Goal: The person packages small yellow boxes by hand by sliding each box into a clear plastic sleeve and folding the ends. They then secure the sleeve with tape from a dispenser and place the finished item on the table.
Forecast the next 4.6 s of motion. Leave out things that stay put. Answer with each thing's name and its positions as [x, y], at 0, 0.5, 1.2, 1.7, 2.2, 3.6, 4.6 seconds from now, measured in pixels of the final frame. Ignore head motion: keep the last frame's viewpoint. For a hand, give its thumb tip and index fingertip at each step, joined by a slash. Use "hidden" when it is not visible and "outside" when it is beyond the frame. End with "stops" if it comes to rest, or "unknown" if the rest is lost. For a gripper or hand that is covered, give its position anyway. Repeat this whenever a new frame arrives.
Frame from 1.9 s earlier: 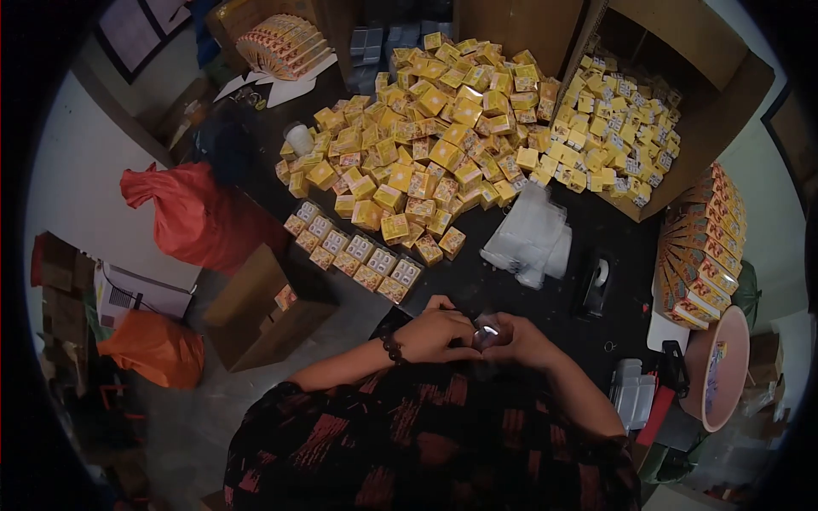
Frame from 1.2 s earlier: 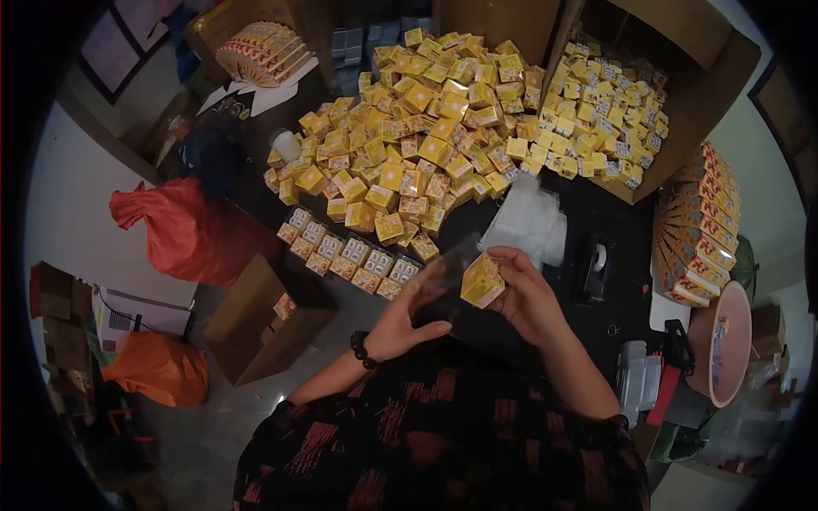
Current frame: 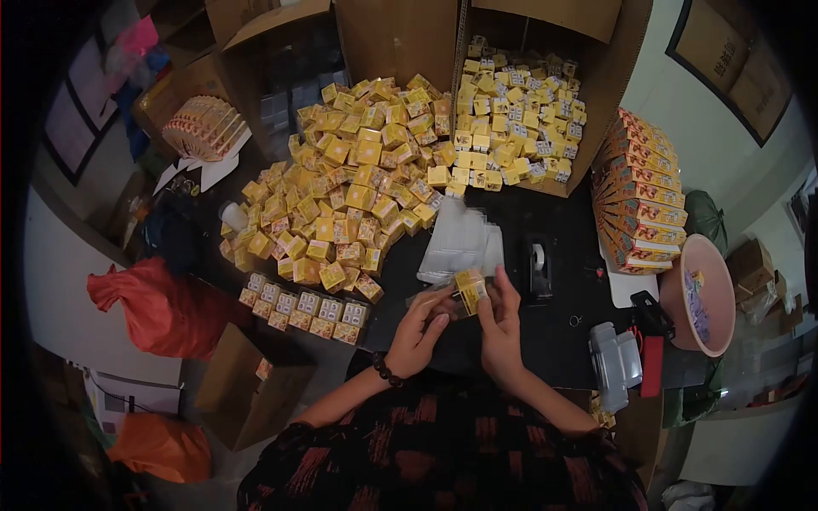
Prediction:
clear plastic sleeve: [445, 298] [453, 329] [457, 332] [439, 326] [355, 372] [457, 330] [459, 338]
small yellow box: [472, 291] [457, 331] [458, 333] [428, 316] [342, 372] [451, 338] [459, 356]
left hand: [446, 318]/[452, 292] [451, 344]/[455, 309] [459, 346]/[449, 306] [430, 322]/[426, 308] [340, 378]/[354, 351] [463, 353]/[464, 290] [444, 318]/[470, 312]
right hand: [482, 300]/[492, 272] [468, 335]/[463, 316] [470, 329]/[465, 320] [470, 289]/[457, 263] [525, 178]/[522, 159] [484, 344]/[481, 330] [470, 329]/[476, 316]

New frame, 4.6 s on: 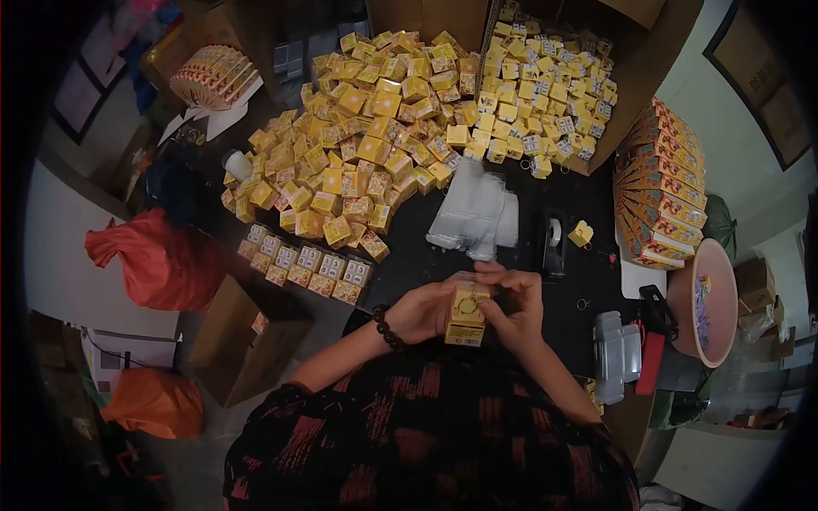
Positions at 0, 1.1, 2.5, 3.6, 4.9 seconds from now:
clear plastic sleeve: [468, 310] [529, 293] [530, 290] [205, 246] [231, 233]
small yellow box: [465, 330] [521, 300] [524, 299] [202, 253] [226, 240]
yellow cube keychain toy: [469, 303] [534, 290] [536, 286] [198, 245] [235, 226]
left hand: [453, 288]/[482, 283] [538, 278]/[545, 266] [542, 270]/[548, 265] [219, 239]/[204, 233] [251, 260]/[234, 255]
right hand: [480, 302]/[489, 289] [560, 268]/[558, 266] [564, 273]/[562, 278] [495, 308]/[500, 311] [495, 305]/[494, 302]

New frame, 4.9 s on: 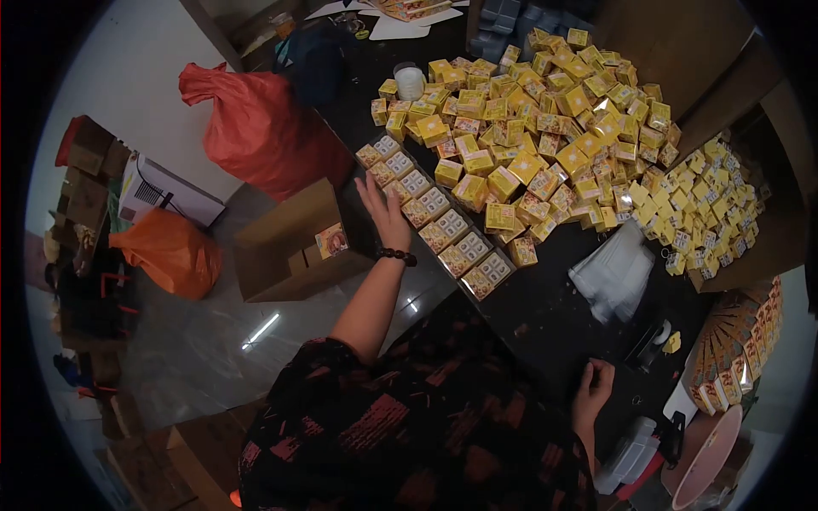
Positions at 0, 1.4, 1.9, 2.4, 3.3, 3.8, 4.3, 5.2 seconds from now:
clear plastic sleeve: hidden hidden hidden [622, 247] [562, 365] [537, 356] [538, 346] [553, 372]
small yellow box: hidden hidden hidden hidden hidden hidden [639, 232] [627, 407]
left hand: [387, 190]/[366, 173] [474, 264]/[472, 235] [551, 288]/[561, 266] [616, 250]/[615, 239] [555, 365]/[557, 354] [524, 379]/[530, 373] [520, 331]/[531, 325] [552, 374]/[545, 384]
right hand: [588, 367]/[588, 364] [698, 384]/[703, 366] [696, 445]/[708, 427] [681, 402]/[694, 387] [576, 375]/[577, 357] [565, 352]/[564, 329] [630, 247]/[650, 224] [586, 385]/[602, 369]

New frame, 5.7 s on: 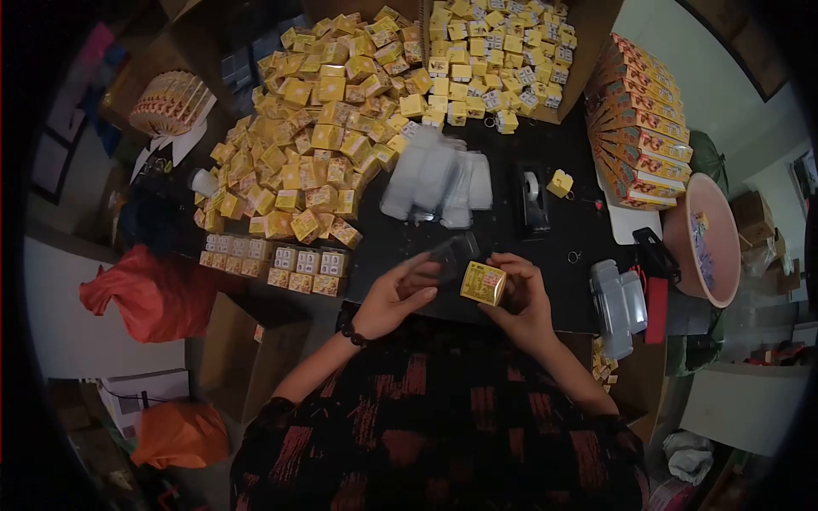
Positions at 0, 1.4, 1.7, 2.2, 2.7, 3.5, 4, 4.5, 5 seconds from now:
clear plastic sleeve: [446, 259] [428, 247] [429, 247] [429, 249] [415, 245] [431, 258] [428, 265] [429, 262] [424, 251]
small yellow box: [483, 282] [475, 231] [467, 240] [457, 241] [440, 234] [435, 261] [430, 269] [431, 263] [413, 234]
left hand: [433, 296]/[432, 266] [425, 279]/[420, 233] [420, 273]/[423, 239] [422, 273]/[423, 239] [426, 275]/[423, 252] [424, 282]/[425, 238] [431, 283]/[411, 240] [430, 280]/[425, 241] [414, 250]/[404, 231]
right hand: [480, 307]/[501, 267] [481, 234]/[488, 202] [464, 244]/[470, 217] [462, 248]/[464, 220] [453, 249]/[453, 218] [449, 275]/[445, 246] [447, 266]/[445, 256] [445, 256]/[438, 252] [440, 268]/[439, 251]

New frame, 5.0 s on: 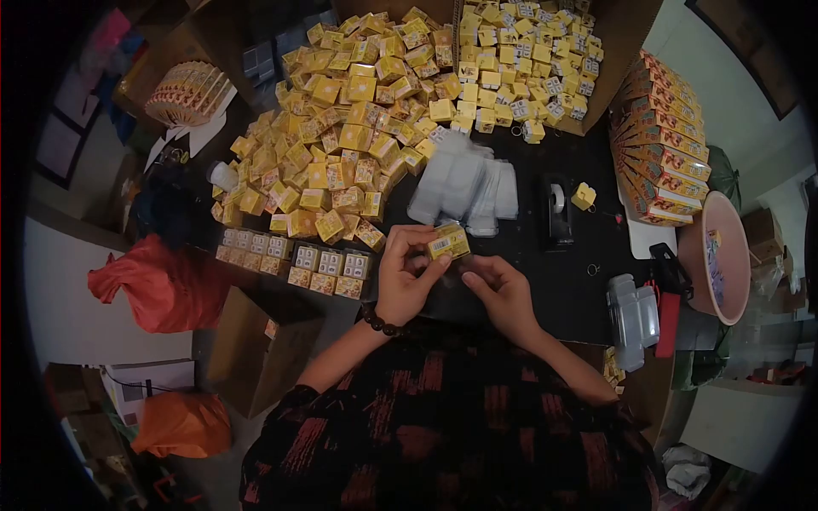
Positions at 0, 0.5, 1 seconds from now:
clear plastic sleeve: [455, 259] [453, 281] [435, 331]
small yellow box: [447, 243] [433, 249] [398, 330]
left hand: [447, 259]/[437, 240] [428, 257]/[418, 243] [404, 346]/[430, 304]
right hand: [469, 277]/[468, 259] [573, 210]/[583, 191] [584, 217]/[579, 201]

